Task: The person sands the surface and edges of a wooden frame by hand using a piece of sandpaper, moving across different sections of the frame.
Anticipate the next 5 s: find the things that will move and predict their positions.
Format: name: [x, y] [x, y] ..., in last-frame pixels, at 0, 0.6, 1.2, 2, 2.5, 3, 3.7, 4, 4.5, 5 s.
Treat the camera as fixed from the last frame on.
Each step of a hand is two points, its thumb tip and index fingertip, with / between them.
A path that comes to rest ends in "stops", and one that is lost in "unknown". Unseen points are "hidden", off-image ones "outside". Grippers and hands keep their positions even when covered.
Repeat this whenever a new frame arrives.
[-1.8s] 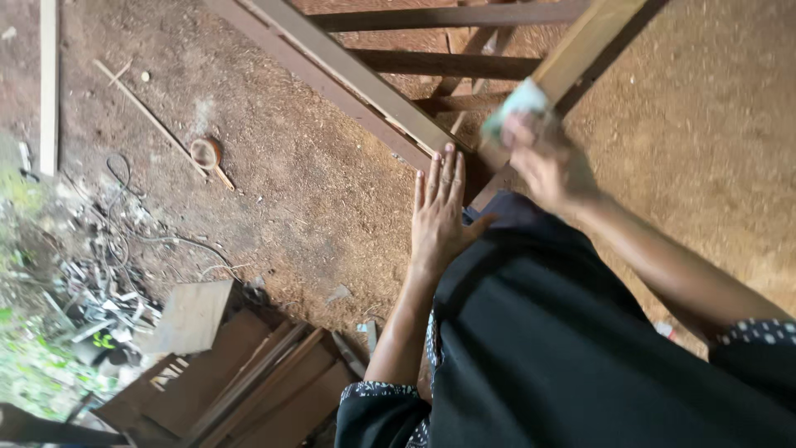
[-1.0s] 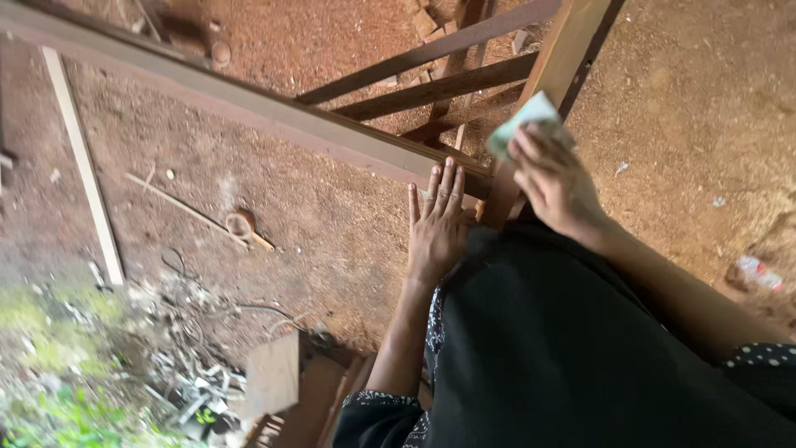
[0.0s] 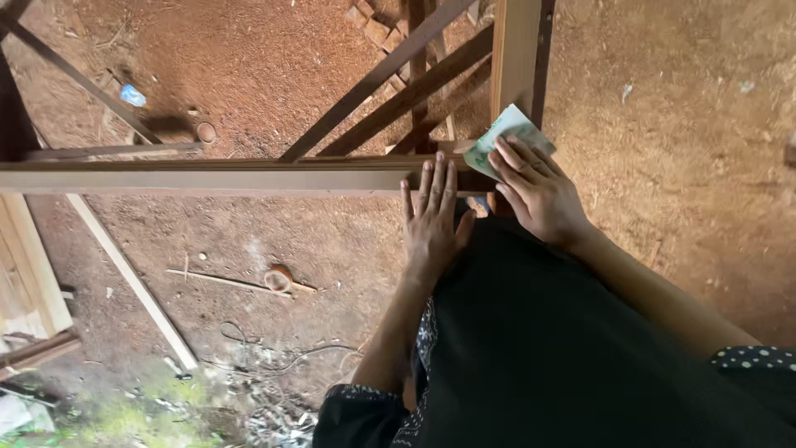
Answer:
pale green sandpaper piece: [509, 143] [511, 157] [510, 181] [426, 180] [464, 173] [419, 176] [385, 164] [365, 163] [313, 166] [353, 170]
left hand: [474, 210]/[449, 164] [436, 229]/[436, 173] [443, 225]/[436, 174] [375, 218]/[363, 167] [357, 217]/[357, 173] [358, 219]/[352, 173] [314, 208]/[288, 166] [281, 202]/[253, 160] [267, 230]/[253, 172] [274, 230]/[263, 170]
right hand: [500, 190]/[492, 160] [486, 188]/[495, 162] [485, 196]/[497, 174] [408, 205]/[411, 179] [435, 191]/[441, 171] [400, 205]/[402, 180] [374, 198]/[374, 174] [348, 193]/[347, 169] [304, 197]/[304, 173] [334, 185]/[335, 166]

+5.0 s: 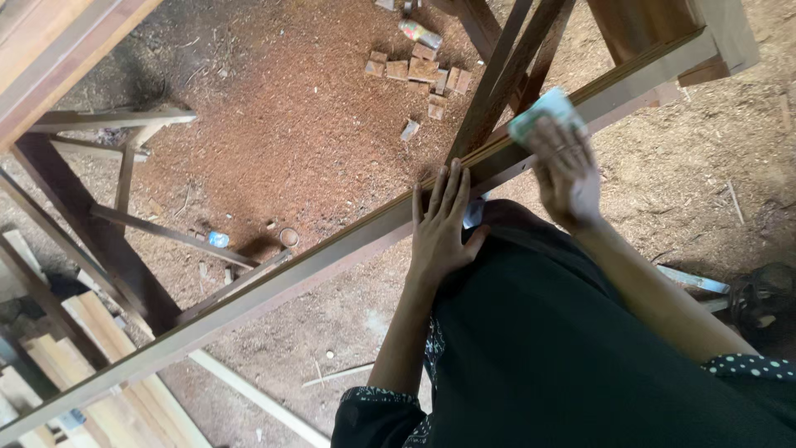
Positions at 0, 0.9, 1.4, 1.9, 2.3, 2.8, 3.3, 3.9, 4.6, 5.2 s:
pale green sandpaper piece: [547, 122] [463, 167] [430, 181] [429, 182] [420, 174] [364, 214] [364, 211] [359, 224] [342, 227] [330, 237]
left hand: [489, 231]/[464, 169] [413, 241]/[376, 211] [394, 253]/[361, 225] [386, 259]/[344, 228] [349, 268]/[306, 235] [334, 279]/[301, 246] [341, 285]/[305, 250] [347, 283]/[307, 251] [324, 297]/[280, 270] [308, 313]/[277, 273]
right hand: [530, 152]/[524, 131] [468, 203]/[453, 180] [432, 213]/[415, 198] [428, 216]/[418, 197] [416, 202]/[401, 182] [366, 245]/[358, 225] [369, 241]/[355, 222] [371, 248]/[349, 234] [349, 253]/[332, 241] [337, 263]/[329, 253]

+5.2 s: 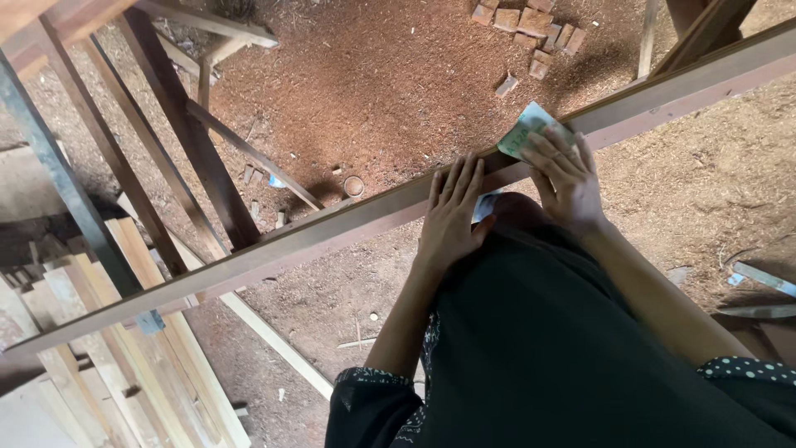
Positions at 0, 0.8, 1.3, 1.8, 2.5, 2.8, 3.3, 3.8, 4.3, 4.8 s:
pale green sandpaper piece: [534, 133] [524, 145] [510, 158] [516, 133] [479, 170] [460, 164] [482, 140] [435, 179] [429, 168] [391, 202]
left hand: [494, 217]/[478, 160] [494, 209]/[475, 156] [480, 210]/[452, 163] [470, 216]/[436, 173] [431, 224]/[400, 184] [424, 228]/[400, 184] [417, 227]/[395, 185] [420, 226]/[384, 191] [377, 250]/[349, 208] [363, 254]/[332, 216]
right hand: [533, 166]/[526, 153] [530, 172]/[521, 162] [517, 186]/[504, 173] [518, 166]/[512, 156] [481, 192]/[470, 178] [454, 199]/[446, 182] [475, 174]/[468, 154] [440, 217]/[425, 199] [423, 197]/[416, 180] [397, 233]/[381, 217]

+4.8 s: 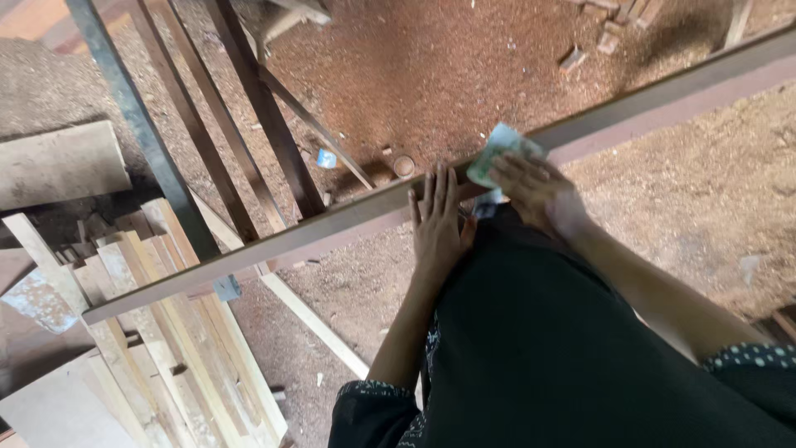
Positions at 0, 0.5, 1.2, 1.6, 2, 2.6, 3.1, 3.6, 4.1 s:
pale green sandpaper piece: [505, 157] [523, 129] [464, 155] [427, 173] [397, 187] [365, 198] [353, 191] [329, 200] [332, 207]
left hand: [475, 213]/[448, 169] [458, 212]/[420, 177] [409, 232]/[381, 194] [395, 241]/[369, 198] [384, 236]/[357, 199] [355, 239]/[326, 208] [317, 251]/[291, 221] [320, 251]/[289, 221] [298, 262]/[268, 236]
right hand: [509, 191]/[493, 173] [512, 166]/[504, 146] [455, 190]/[451, 173] [427, 205]/[416, 189] [401, 214]/[390, 199] [373, 237]/[358, 221] [356, 218]/[347, 206] [336, 230]/[323, 217] [337, 241]/[323, 224]

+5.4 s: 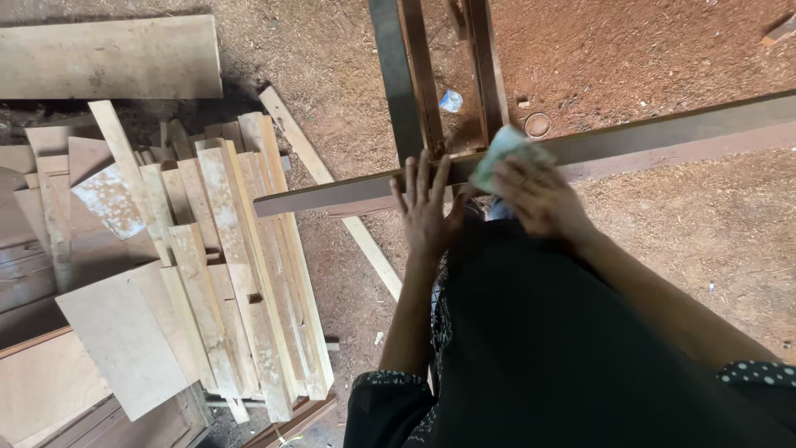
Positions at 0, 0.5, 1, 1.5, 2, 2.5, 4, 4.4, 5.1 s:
pale green sandpaper piece: [509, 159] [495, 144] [415, 168] [385, 168] [351, 178] [326, 181] [344, 181] [355, 173] [424, 166]
left hand: [464, 193]/[444, 157] [439, 193]/[417, 159] [394, 203]/[376, 169] [372, 207]/[345, 173] [343, 212]/[305, 183] [338, 222]/[295, 193] [289, 211]/[284, 184] [305, 215]/[298, 182] [356, 228]/[344, 181]
right hand: [501, 202]/[488, 180] [488, 182]/[475, 163] [420, 209]/[398, 194] [381, 205]/[370, 180] [358, 214]/[338, 198] [339, 220]/[320, 207] [346, 209]/[322, 192] [342, 201]/[327, 176] [404, 190]/[402, 168]

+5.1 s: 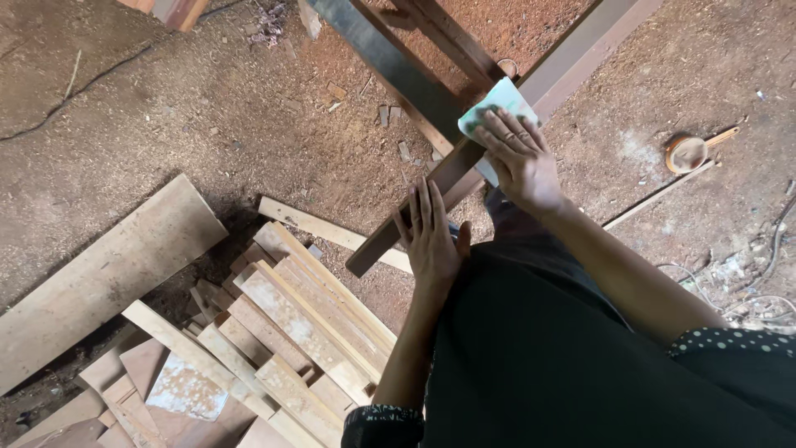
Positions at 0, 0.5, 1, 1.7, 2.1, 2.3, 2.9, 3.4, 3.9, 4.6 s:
pale green sandpaper piece: [499, 112] [527, 110] [548, 64] outside outside outside outside outside outside outside
left hand: [469, 218]/[428, 184] [496, 186]/[447, 162] [520, 152]/[473, 122] [605, 80]/[576, 32] [646, 35]/outside [642, 40]/[595, 1] outside outside outside outside
right hand: [491, 150]/[479, 129] [522, 154]/[503, 131] [544, 107]/[528, 86] [634, 29]/[610, 8] outside outside outside outside outside outside

